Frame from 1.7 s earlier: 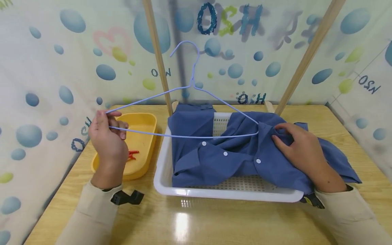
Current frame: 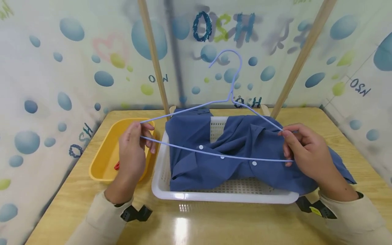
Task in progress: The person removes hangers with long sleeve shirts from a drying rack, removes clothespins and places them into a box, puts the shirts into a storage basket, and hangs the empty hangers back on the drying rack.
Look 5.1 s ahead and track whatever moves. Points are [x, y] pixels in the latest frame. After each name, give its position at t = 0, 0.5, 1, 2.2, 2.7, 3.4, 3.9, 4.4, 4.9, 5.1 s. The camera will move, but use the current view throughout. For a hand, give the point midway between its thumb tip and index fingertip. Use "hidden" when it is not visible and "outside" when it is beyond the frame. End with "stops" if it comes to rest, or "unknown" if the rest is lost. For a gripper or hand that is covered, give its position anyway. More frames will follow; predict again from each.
light blue wire hanger: [220, 126] [250, 96] [253, 97] [257, 97] [259, 96] [266, 93] [278, 83] stops
dark blue long sleeve shirt: [246, 151] [246, 151] [246, 151] [246, 151] [244, 152] [244, 152] [243, 147] [237, 145] [247, 154] [248, 154]
left hand: [143, 126] [177, 140] [195, 160] [188, 153] [185, 119] [186, 113] [193, 96] [174, 91] [198, 133] [202, 135]
right hand: [280, 134] [300, 121] [298, 119] [300, 119] [304, 118] [310, 115] [320, 112] stops

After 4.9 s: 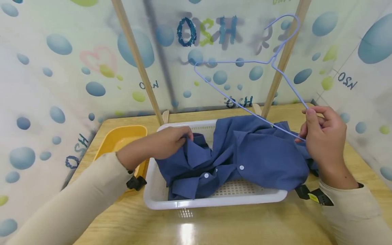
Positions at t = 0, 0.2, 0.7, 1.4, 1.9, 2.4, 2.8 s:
light blue wire hanger: [260, 83] [261, 84] [273, 78] [280, 76] [280, 76] [294, 67] hidden
dark blue long sleeve shirt: [236, 155] [238, 155] [245, 154] [250, 155] [250, 151] [253, 140] hidden
left hand: [186, 138] [191, 140] [239, 122] [254, 126] [252, 117] [243, 94] unknown
right hand: [302, 109] [303, 110] [313, 105] [319, 104] [320, 105] [331, 102] unknown

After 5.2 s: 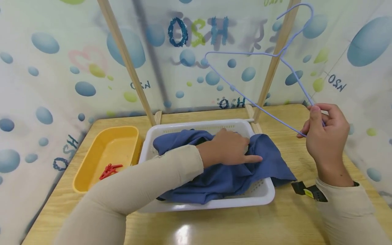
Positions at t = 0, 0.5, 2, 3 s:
dark blue long sleeve shirt: [220, 171] [220, 171] [207, 169] [206, 167]
left hand: [248, 155] [249, 156] [205, 159] unknown

